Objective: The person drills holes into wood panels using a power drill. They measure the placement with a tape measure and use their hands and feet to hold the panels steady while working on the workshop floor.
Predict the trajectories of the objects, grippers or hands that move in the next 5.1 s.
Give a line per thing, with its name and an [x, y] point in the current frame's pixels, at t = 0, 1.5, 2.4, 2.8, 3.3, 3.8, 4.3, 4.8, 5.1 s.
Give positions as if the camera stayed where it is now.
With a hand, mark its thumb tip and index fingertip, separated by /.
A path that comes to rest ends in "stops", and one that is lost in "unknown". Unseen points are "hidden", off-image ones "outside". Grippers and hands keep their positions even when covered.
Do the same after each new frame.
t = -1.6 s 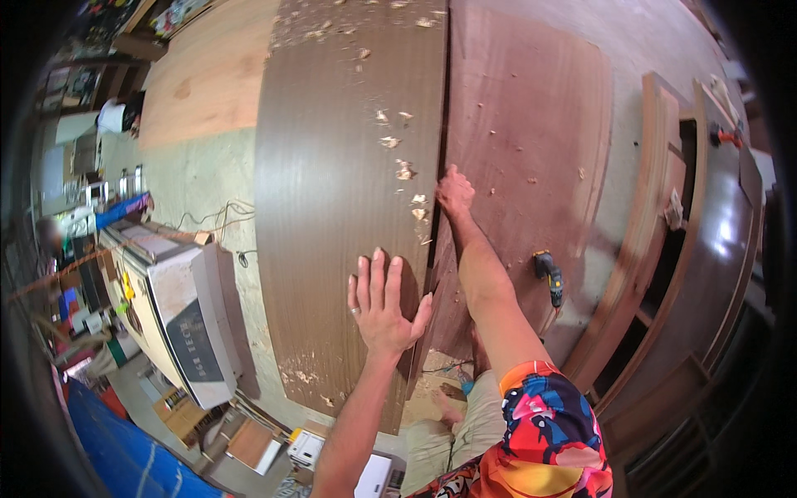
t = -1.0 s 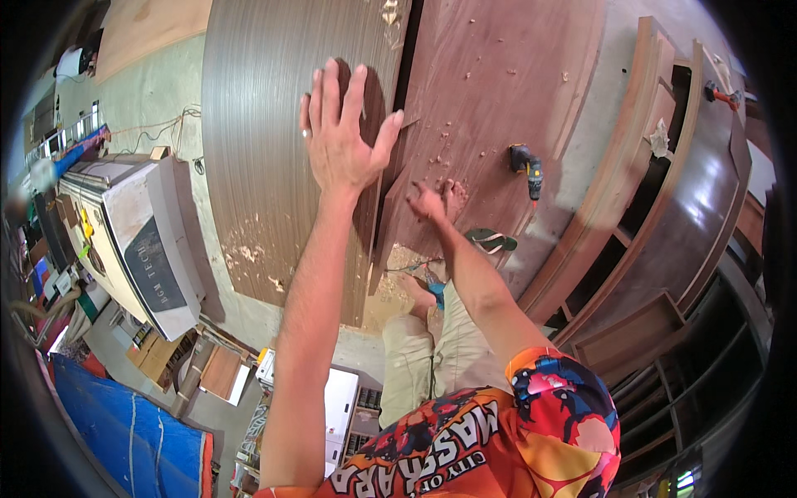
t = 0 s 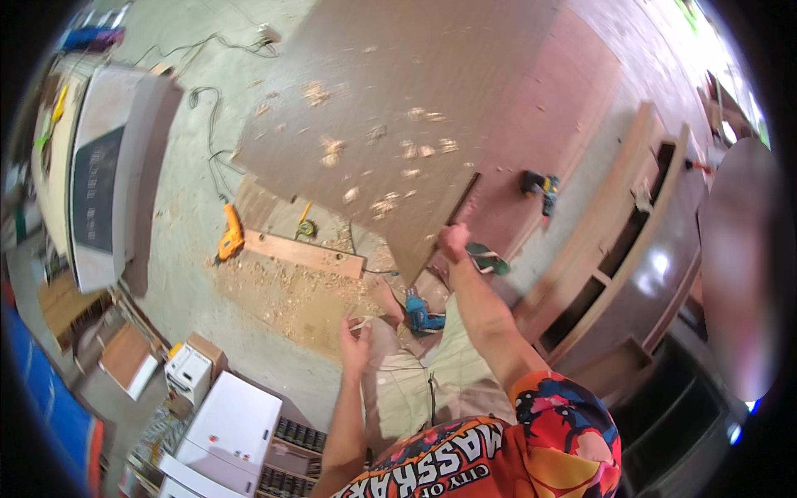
square brown wood-grain panel: [436, 230] [467, 199] [402, 343] [360, 359] [352, 314] [345, 309] stops
long template board with two holes: [303, 254] [303, 254] [303, 254] [303, 254] [303, 254] [303, 254] [308, 253] [298, 283] [304, 311]
left hand: [367, 326]/[355, 314] [393, 353]/[381, 347] [407, 340]/[416, 333] [398, 376]/[397, 368] [380, 333]/[387, 329] [376, 329]/[385, 336] [411, 320]/[412, 319] [393, 323]/[384, 322] [343, 315]/[345, 307]
right hand: [437, 227]/[446, 228] [467, 225]/[465, 218] [439, 330]/[432, 325] [375, 310]/[394, 283] [382, 284]/[395, 273] [371, 283]/[387, 273] [371, 259]/[362, 234] [338, 274]/[331, 275] [355, 289]/[344, 294]

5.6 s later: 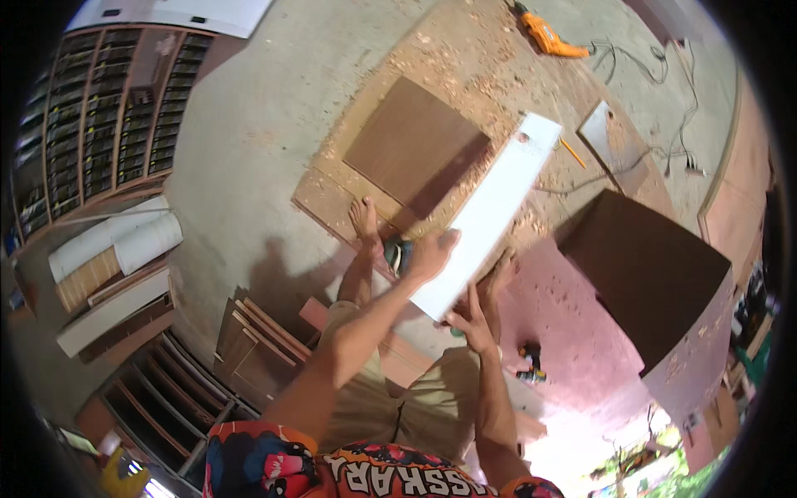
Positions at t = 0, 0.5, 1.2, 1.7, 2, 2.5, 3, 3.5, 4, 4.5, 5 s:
long template board with two holes: [488, 214] [351, 160] [311, 136] [302, 115] [313, 107] [288, 54] [314, 106] [365, 148] [378, 137] stops
teal corded power drill: [405, 255] [405, 255] [479, 207] [505, 89] stops
left hand: [456, 232]/[446, 234] [316, 202]/[314, 214] [292, 181]/[292, 192] [286, 176]/[291, 194] [304, 173]/[315, 182] [322, 124]/[350, 115] [281, 106]/[305, 87] [346, 225]/[348, 218] [368, 210]/[376, 214] [381, 185]/[352, 166] [374, 190]/[354, 163]
right hand: [449, 317]/[464, 278] [433, 264]/[447, 276] [483, 204]/[510, 211] [499, 100]/[524, 89] [491, 108]/[502, 83] [405, 163]/[398, 137] [436, 156]/[415, 101] [431, 96]/[439, 95] [418, 97]/[421, 87] [433, 103]/[401, 78] [432, 98]/[402, 84]

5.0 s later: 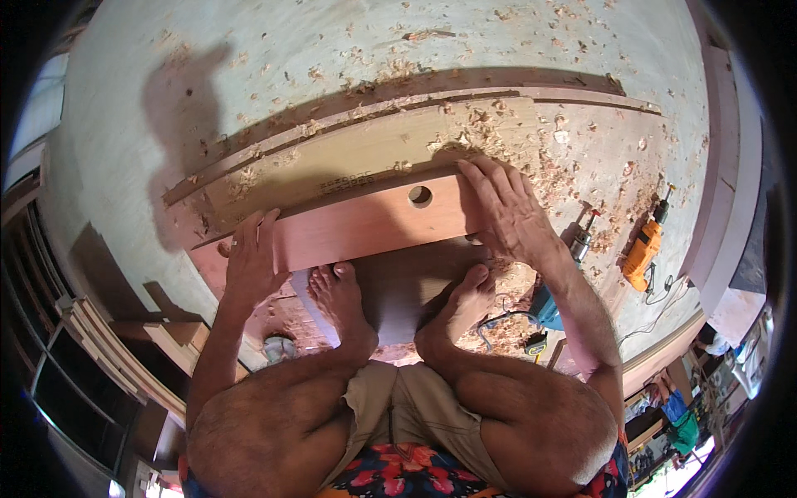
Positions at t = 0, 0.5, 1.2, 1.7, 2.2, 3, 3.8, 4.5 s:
long template board with two holes: [355, 225] [353, 226] [365, 215] [369, 215] [362, 219] [355, 226] [348, 219] [350, 209]
left hand: [285, 270]/[274, 213] [285, 267]/[274, 211] [286, 270]/[257, 211] [284, 272]/[256, 212] [288, 271]/[274, 210] [287, 271]/[276, 212] [276, 275]/[254, 214] [278, 234]/[259, 191]
right hand: [484, 220]/[471, 160] [484, 225]/[468, 161] [458, 213]/[477, 196] [462, 215]/[477, 197] [476, 214]/[497, 181] [469, 193]/[468, 167] [451, 184]/[451, 162] [435, 177]/[436, 158]

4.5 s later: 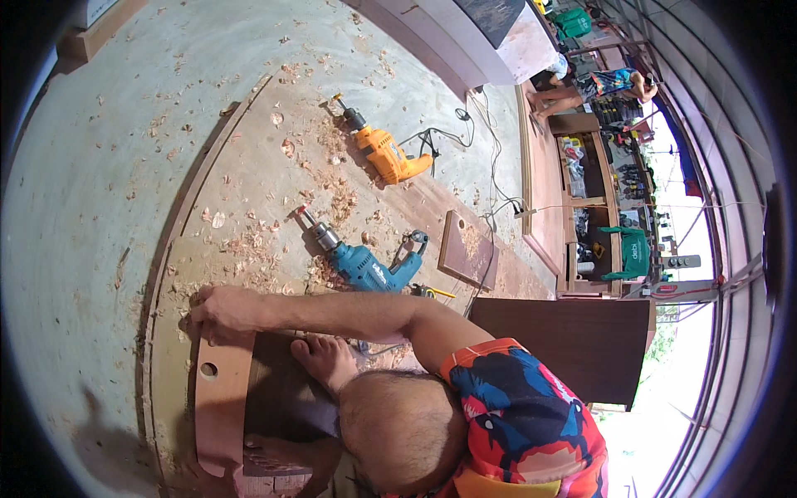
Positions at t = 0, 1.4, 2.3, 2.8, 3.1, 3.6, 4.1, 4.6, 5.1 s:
long template board with two holes: [220, 405] [223, 414] [225, 419] [223, 415] [223, 415] [219, 413] [226, 422] [237, 438] [238, 427]
teal corded power drill: [365, 268] [365, 268] [365, 268] [365, 268] [365, 268] [365, 268] [356, 274] [372, 278] [285, 320]
left hand: [227, 458]/[187, 451] [244, 457]/[198, 455] [241, 456]/[200, 447] [235, 453]/[198, 437] [235, 456]/[200, 441] [235, 457]/[200, 442] [229, 453]/[209, 446] [234, 441]/[212, 433] [232, 442]/[214, 436]
right hand: [213, 340]/[201, 331] [225, 324]/[208, 314] [231, 319]/[214, 304] [227, 326]/[212, 306] [226, 328]/[214, 308] [220, 331]/[201, 310] [353, 291]/[378, 243] [377, 285]/[391, 244] [350, 351]/[305, 275]

